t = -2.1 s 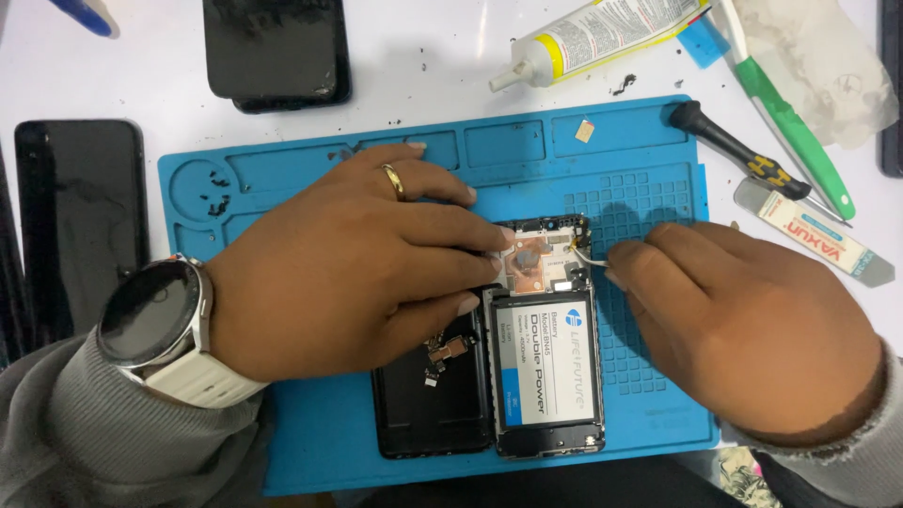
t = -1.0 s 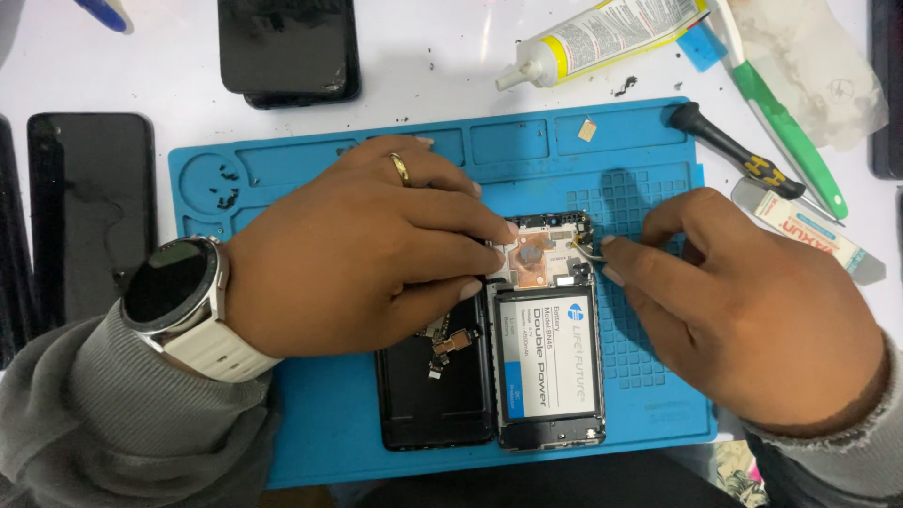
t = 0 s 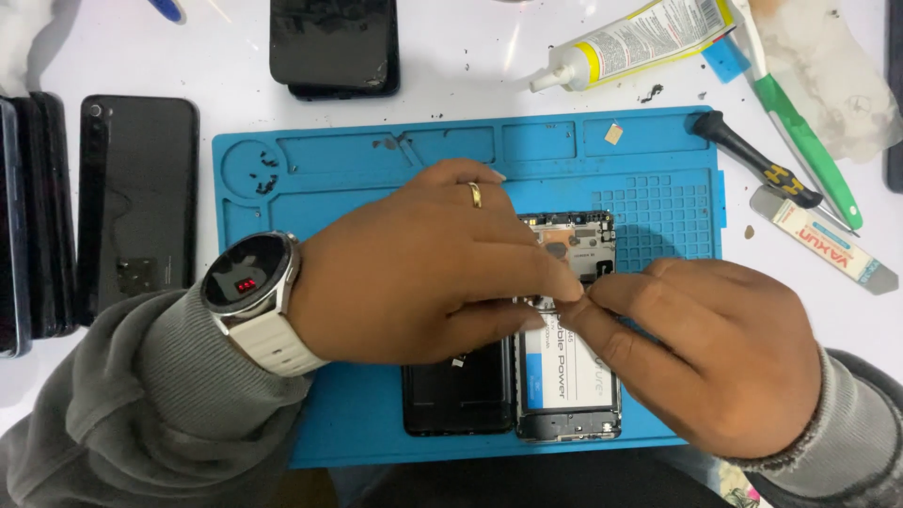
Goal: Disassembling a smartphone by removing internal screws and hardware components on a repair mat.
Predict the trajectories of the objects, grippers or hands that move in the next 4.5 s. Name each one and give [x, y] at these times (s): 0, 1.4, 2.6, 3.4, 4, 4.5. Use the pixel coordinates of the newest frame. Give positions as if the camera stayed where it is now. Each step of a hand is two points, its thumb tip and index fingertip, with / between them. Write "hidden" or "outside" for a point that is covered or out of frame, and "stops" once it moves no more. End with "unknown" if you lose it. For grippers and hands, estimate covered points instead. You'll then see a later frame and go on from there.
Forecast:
curved metal tweezers: hidden [689, 225] [661, 457] [609, 471] [572, 455] [574, 450]
left hand: [535, 325]/[565, 302] [467, 311]/[471, 329] [487, 288]/[511, 278] [490, 289]/[501, 278] [489, 290]/[504, 280] [486, 321]/[541, 269]
right hand: [588, 320]/[574, 301] [662, 226]/[665, 192] [629, 467]/[660, 460] outside outside [569, 471]/[548, 482]

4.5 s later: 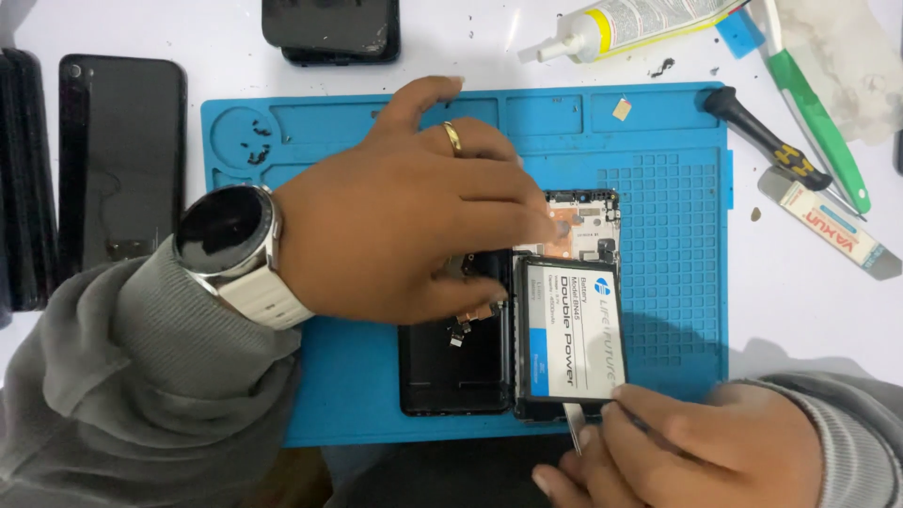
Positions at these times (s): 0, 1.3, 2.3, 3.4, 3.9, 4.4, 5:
white-labelled phone battery: [574, 332] [452, 269] stops
opened smartphone chassis: [567, 301] [567, 301] [595, 263] [643, 256] [712, 253] [670, 294] [576, 302]
curved metal tweezers: [576, 428] [581, 435] [652, 392] [732, 244] hidden hidden [798, 136]
left hand: [490, 299]/[549, 245] [415, 275]/[419, 281] [422, 293]/[452, 268] [450, 326]/[500, 274] [450, 322]/[502, 274] [446, 329]/[493, 281] [455, 323]/[499, 268]
right hand: [570, 448]/[549, 458] [545, 461]/[541, 410] [674, 378]/[660, 369] [677, 372]/[739, 234] [765, 325]/[795, 265] [708, 148]/[707, 136] [690, 136]/[682, 106]

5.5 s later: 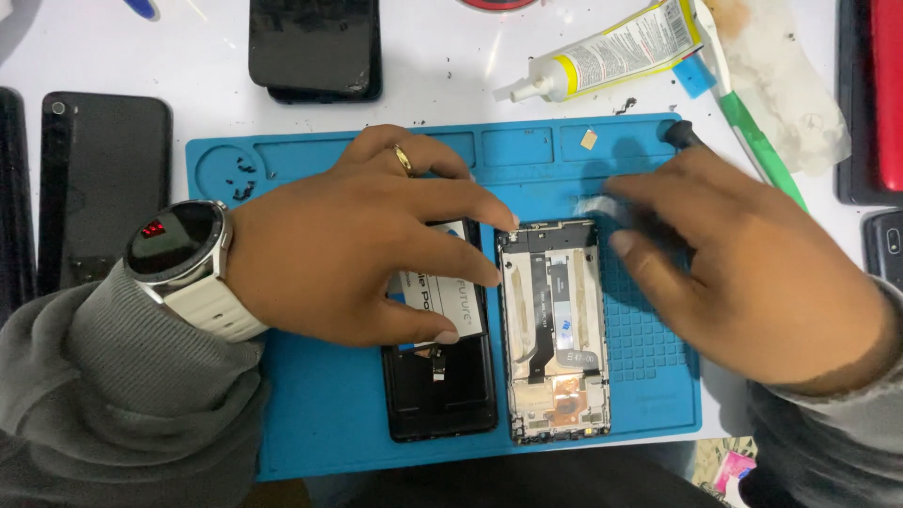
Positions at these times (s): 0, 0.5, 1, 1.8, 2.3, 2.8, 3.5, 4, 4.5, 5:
curved metal tweezers: [628, 219] [656, 241] stops
black and yellow screwdriver: [683, 135] [690, 160] [791, 167] [719, 228] [709, 230] [673, 238] [749, 201] [720, 224] [720, 223] [736, 210]
left hand: [447, 344]/[487, 286] [445, 337]/[497, 274] [445, 330]/[509, 254] stops
right hand: [626, 250]/[610, 194] [708, 174]/[727, 161] [755, 158]/[727, 164] [668, 247]/[714, 189] [659, 273]/[735, 183] [673, 298]/[708, 226] [738, 225]/[774, 122] [687, 259]/[679, 183] [691, 251]/[722, 179] [711, 246]/[733, 145]

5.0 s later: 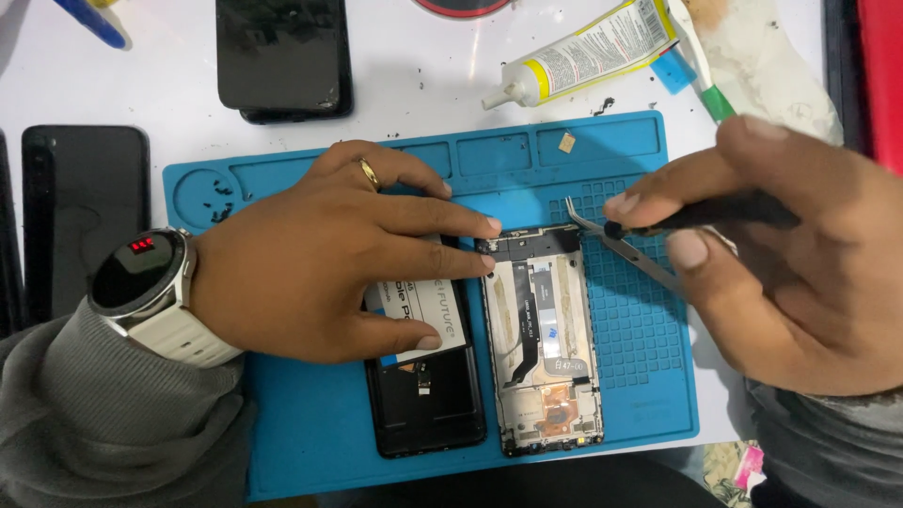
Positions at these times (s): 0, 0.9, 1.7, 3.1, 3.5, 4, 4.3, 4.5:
black and yellow screwdriver: [701, 213] [614, 203] [593, 231] [461, 414] [579, 407] [698, 185] [679, 224] [672, 230]
right hand: [682, 250]/[691, 147] [619, 259]/[587, 152] [594, 242]/[596, 224] [491, 444]/[481, 427] [582, 393]/[565, 360] [727, 151]/[744, 99] [659, 234]/[736, 108] [650, 244]/[705, 142]

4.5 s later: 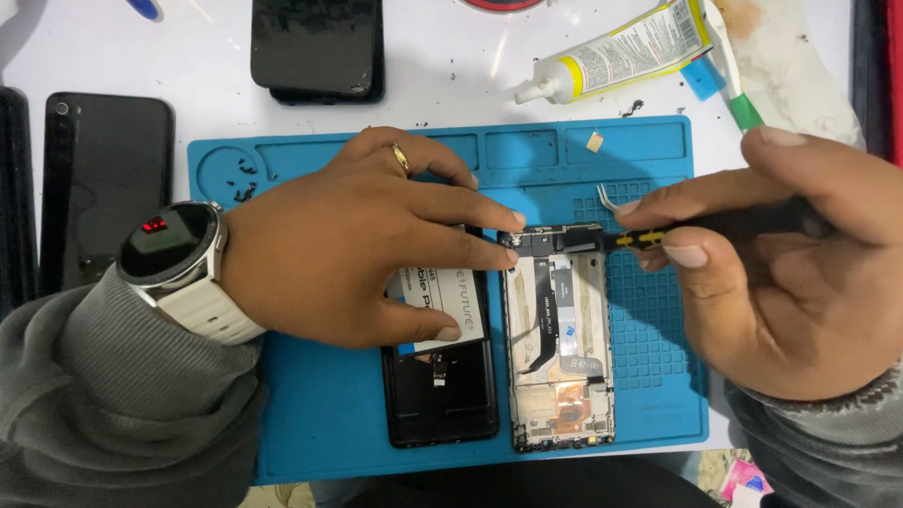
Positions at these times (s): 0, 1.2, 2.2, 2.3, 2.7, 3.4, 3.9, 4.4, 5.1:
black and yellow screwdriver: [713, 229] [659, 260] [679, 261] [668, 267] [680, 249] [681, 278] [661, 258] [662, 265] [713, 236]
left hand: [443, 336]/[508, 259] [444, 335]/[509, 261] [444, 335]/[507, 261] [444, 337]/[507, 259] [444, 335]/[507, 260] [444, 335]/[507, 260] [444, 334]/[507, 261] [444, 334]/[507, 259] [462, 314]/[495, 256]
right hand: [686, 242]/[755, 141] [641, 274]/[692, 216] [666, 304]/[731, 196] [643, 322]/[724, 222] [660, 281]/[736, 177] [684, 299]/[725, 224] [639, 287]/[653, 223] [636, 285]/[688, 243] [690, 242]/[820, 140]

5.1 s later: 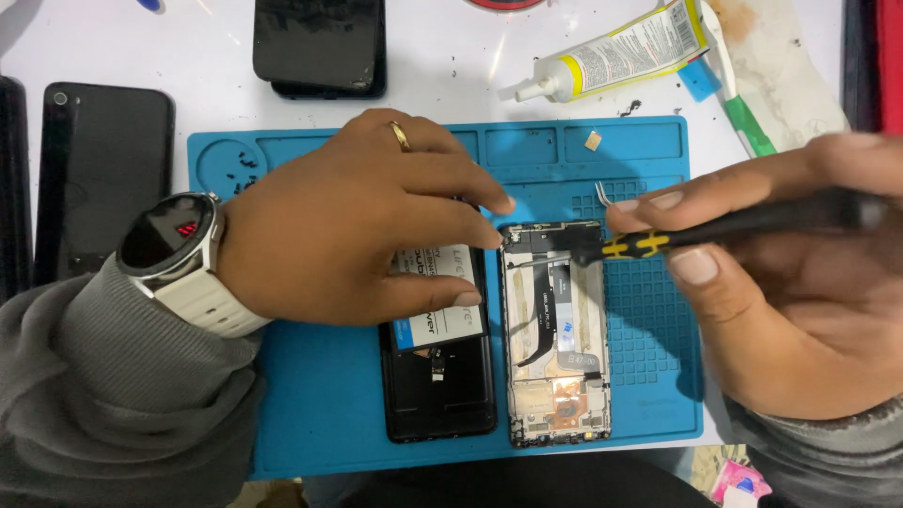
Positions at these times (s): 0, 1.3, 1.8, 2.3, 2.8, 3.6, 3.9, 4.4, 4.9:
black and yellow screwdriver: [713, 230] [674, 231] [642, 214] [624, 251] [672, 217] [653, 236] [707, 206] [693, 211] [672, 222]
right hand: [689, 237]/[818, 135] [635, 241]/[730, 164] [609, 241]/[661, 154] [582, 277]/[678, 207] [632, 244]/[708, 139] [620, 254]/[694, 189] [692, 222]/[844, 85] [682, 234]/[804, 109] [654, 242]/[746, 142]

